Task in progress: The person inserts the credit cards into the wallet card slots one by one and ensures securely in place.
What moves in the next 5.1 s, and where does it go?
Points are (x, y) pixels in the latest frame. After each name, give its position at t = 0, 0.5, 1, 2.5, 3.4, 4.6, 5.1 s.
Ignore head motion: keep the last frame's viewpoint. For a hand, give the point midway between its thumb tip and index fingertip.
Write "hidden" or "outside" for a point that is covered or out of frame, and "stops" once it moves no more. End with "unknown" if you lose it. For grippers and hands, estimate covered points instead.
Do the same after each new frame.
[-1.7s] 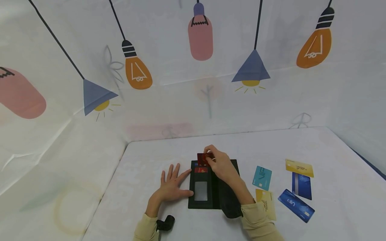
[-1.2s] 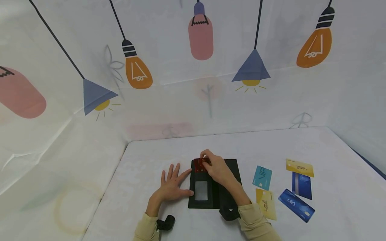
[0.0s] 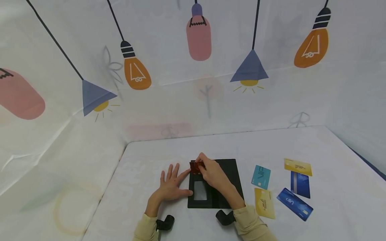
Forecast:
right hand: (197, 166) (201, 163) (202, 162) (202, 167) (201, 173) (203, 177) (203, 178)

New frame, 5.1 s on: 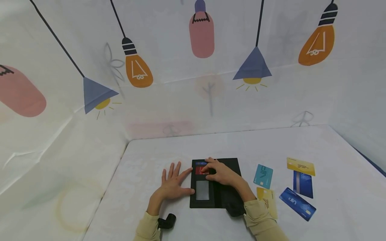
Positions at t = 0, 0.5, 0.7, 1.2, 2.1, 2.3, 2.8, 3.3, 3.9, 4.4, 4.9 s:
gold VIP card: (301, 167) (301, 167) (301, 167) (301, 167) (301, 167) (301, 166) (300, 166) (299, 166) (299, 163) (300, 158) (290, 153)
right hand: (205, 177) (217, 162) (229, 154) (266, 147) (307, 159) (304, 163) (303, 164) (306, 164) (309, 160) (310, 153) (298, 146)

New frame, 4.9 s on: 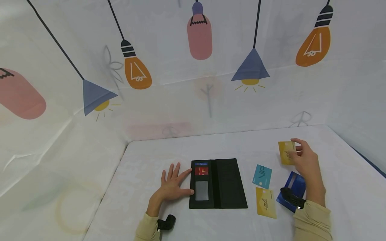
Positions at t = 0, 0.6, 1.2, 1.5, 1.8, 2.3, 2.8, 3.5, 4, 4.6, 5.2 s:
gold VIP card: (288, 153) (263, 146) (245, 146) (234, 148) (223, 151) (208, 158) (200, 165) stops
right hand: (296, 146) (271, 140) (251, 141) (238, 146) (227, 150) (212, 157) (204, 164) (202, 167) (205, 164) stops

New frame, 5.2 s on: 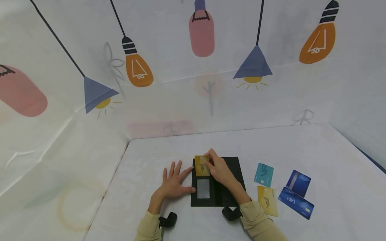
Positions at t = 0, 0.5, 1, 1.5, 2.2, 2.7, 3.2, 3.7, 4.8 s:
gold VIP card: (202, 166) (204, 167) (204, 167) (204, 168) (203, 172) (203, 173) (203, 177) (203, 179) (203, 186)
right hand: (205, 161) (209, 163) (209, 163) (209, 164) (207, 168) (205, 173) (206, 175) (206, 176) (206, 180)

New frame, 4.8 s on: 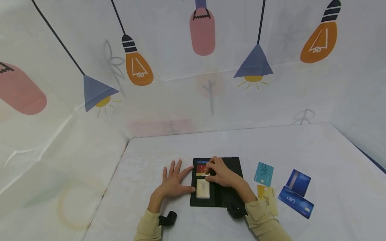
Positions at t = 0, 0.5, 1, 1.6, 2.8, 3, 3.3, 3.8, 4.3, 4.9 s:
teal VIP card: (264, 174) (264, 174) (264, 174) (264, 174) (265, 168) (264, 167) (262, 168) (262, 167) (262, 164) (252, 157)
right hand: (207, 179) (207, 180) (222, 179) (264, 173) (266, 170) (264, 169) (261, 166) (260, 164) (262, 160) (254, 153)

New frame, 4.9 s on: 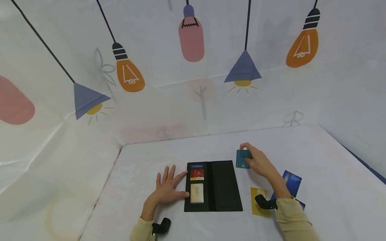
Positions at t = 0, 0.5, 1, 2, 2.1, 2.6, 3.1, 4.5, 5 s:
teal VIP card: (244, 159) (234, 154) (224, 156) (222, 160) (222, 160) (222, 160) (221, 158) stops
right hand: (246, 155) (236, 151) (225, 152) (223, 158) stops

